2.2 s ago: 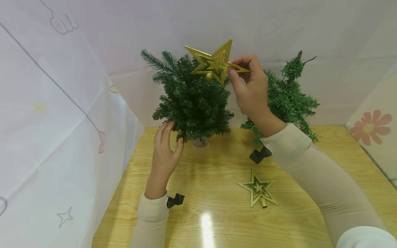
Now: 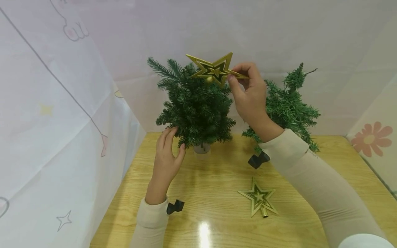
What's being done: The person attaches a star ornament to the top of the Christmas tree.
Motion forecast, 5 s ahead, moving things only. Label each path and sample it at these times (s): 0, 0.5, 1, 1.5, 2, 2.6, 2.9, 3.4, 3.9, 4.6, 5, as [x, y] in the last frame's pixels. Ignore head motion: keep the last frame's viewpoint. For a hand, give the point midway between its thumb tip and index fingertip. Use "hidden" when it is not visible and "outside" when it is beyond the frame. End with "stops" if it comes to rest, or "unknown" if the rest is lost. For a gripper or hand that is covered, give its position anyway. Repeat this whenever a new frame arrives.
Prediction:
gold star tree topper: [216, 72] [214, 71] [214, 72] [213, 73] [210, 72] [207, 68] [207, 69] [206, 70] [205, 71] [205, 74] [205, 75]
right hand: [226, 74] [224, 74] [224, 74] [223, 74] [220, 72] [217, 65] [216, 65] [214, 66] [213, 67] [211, 68] [211, 70]

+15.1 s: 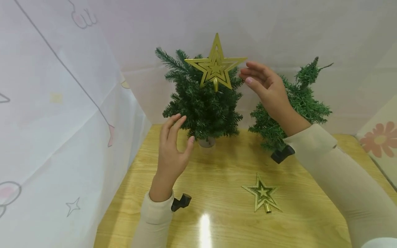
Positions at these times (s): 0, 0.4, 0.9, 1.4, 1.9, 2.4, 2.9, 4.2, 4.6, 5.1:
left hand: [184, 128] [209, 142] [223, 149] [228, 152] [232, 153] [236, 151] [243, 146] [262, 138] [267, 139] [272, 139]
right hand: [242, 73] [250, 81] [256, 99] [259, 125] [265, 149] [268, 165] [268, 168] [264, 166] [262, 170] [262, 172]

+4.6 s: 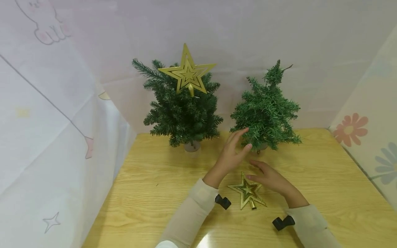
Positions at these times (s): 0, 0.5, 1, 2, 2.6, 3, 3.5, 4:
right hand: [244, 168] [244, 170] [245, 171] [246, 176] [244, 181] [243, 183] stops

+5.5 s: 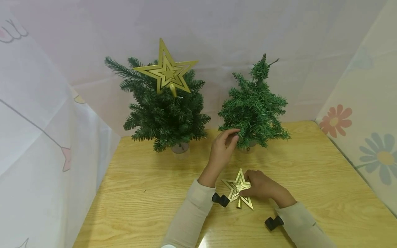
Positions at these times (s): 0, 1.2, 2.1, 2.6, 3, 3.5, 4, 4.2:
gold star tree topper: [239, 187] [235, 186] [239, 183] [243, 181] [245, 179] [249, 176] [252, 174] [253, 174]
right hand: [238, 187] [236, 181] [239, 177] [244, 173] [247, 172] [252, 169] [255, 168] [256, 167]

